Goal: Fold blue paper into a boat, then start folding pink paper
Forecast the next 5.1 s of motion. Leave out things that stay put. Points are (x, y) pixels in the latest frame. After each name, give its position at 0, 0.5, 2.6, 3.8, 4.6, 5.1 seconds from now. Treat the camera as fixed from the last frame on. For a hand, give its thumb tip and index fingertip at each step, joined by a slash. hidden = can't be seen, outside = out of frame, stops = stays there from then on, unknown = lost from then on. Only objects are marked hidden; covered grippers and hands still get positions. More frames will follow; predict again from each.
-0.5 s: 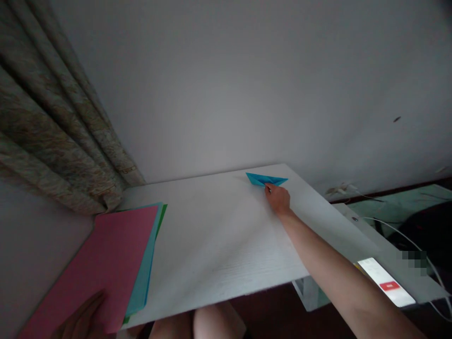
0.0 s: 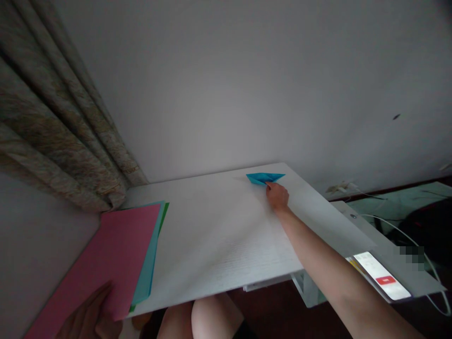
pink paper sheet: hidden hidden (107, 263) (220, 220) (211, 216) (213, 219)
right hand: (269, 187)/(266, 182) (250, 201)/(248, 199) (234, 214)/(231, 211) (228, 202)/(228, 203) (224, 201)/(226, 206) (224, 203)/(226, 206)

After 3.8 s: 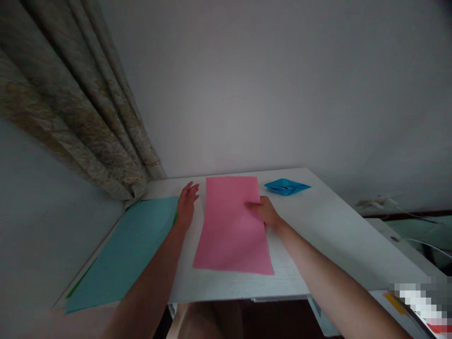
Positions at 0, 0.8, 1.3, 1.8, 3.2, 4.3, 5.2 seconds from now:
pink paper sheet: (233, 221) (224, 216) (225, 220) (228, 219) (223, 226) (228, 226) (225, 217)
right hand: (244, 204)/(243, 205) (238, 203)/(240, 208) (239, 204)/(241, 208) (241, 200)/(239, 206) (243, 203)/(243, 203) (248, 203)/(246, 203) (250, 194)/(251, 197)

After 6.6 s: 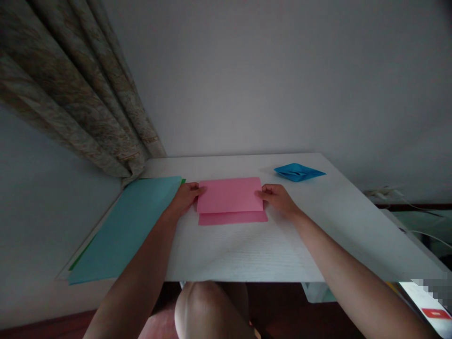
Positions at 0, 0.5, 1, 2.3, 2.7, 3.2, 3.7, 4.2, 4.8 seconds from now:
left hand: (210, 188)/(203, 191) (208, 184)/(203, 190) (208, 187)/(204, 185) (210, 192)/(208, 183) (208, 191)/(208, 183) (210, 193)/(208, 182) (211, 204)/(208, 182) (212, 211)/(213, 185) (219, 218)/(226, 208)
right hand: (254, 192)/(261, 198) (254, 194)/(262, 202) (254, 198)/(264, 206) stops

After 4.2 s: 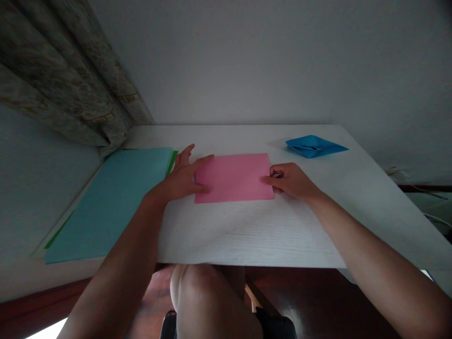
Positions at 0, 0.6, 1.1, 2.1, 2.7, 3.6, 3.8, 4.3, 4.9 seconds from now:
left hand: (209, 189)/(211, 159) (217, 196)/(226, 186) (218, 192)/(226, 182) (218, 192)/(226, 182) (218, 192)/(225, 185) stops
right hand: (261, 179)/(272, 185) (261, 180)/(271, 185) (261, 180)/(271, 185) (260, 180)/(273, 185) (261, 180)/(272, 185) (261, 181)/(272, 186) (261, 181)/(272, 186) (261, 181)/(271, 184) (262, 187)/(246, 187)

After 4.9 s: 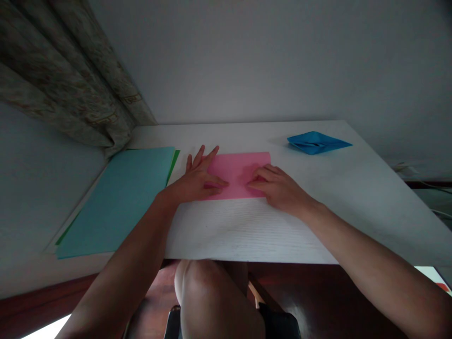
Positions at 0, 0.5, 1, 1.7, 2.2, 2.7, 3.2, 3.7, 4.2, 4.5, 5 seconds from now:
left hand: (217, 189)/(224, 182) (221, 194)/(243, 185) (225, 187)/(234, 167) (226, 187)/(234, 166) (225, 188)/(234, 166) (224, 187)/(233, 167) (231, 181)/(231, 161) (230, 179)/(229, 159) (224, 175)/(222, 159) (227, 180)/(226, 160) (228, 177)/(228, 159)
right hand: (263, 184)/(247, 185) (254, 187)/(239, 191) (250, 187)/(234, 183) (239, 179)/(234, 162) (249, 169)/(256, 152) (232, 178)/(231, 160) (235, 177)/(234, 159) (237, 174)/(234, 158) (245, 176)/(246, 155) (242, 184)/(243, 158) (230, 177)/(228, 159)

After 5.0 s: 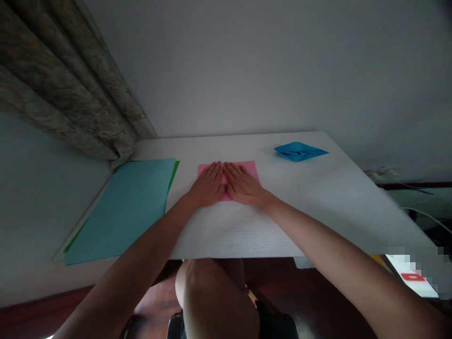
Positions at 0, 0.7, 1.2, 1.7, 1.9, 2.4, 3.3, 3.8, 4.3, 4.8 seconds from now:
pink paper sheet: (227, 181) (226, 203) (221, 211) (225, 210) (225, 212) (226, 210) (231, 209) (233, 211) (238, 210) (230, 206)
left hand: (224, 184)/(223, 168) (218, 200)/(208, 182) (208, 206)/(208, 188) (206, 206)/(204, 188) (205, 204)/(206, 188) (205, 204)/(206, 187) (206, 204)/(200, 187) (216, 206)/(216, 190) (228, 217)/(228, 191) (217, 183)/(209, 170)
right hand: (225, 184)/(223, 168) (232, 198)/(244, 180) (226, 210)/(228, 189) (215, 205)/(217, 187) (210, 204)/(209, 187) (213, 202)/(217, 185) (250, 206)/(260, 185) (253, 223)/(262, 186) (206, 208)/(215, 187) (230, 202)/(236, 181)

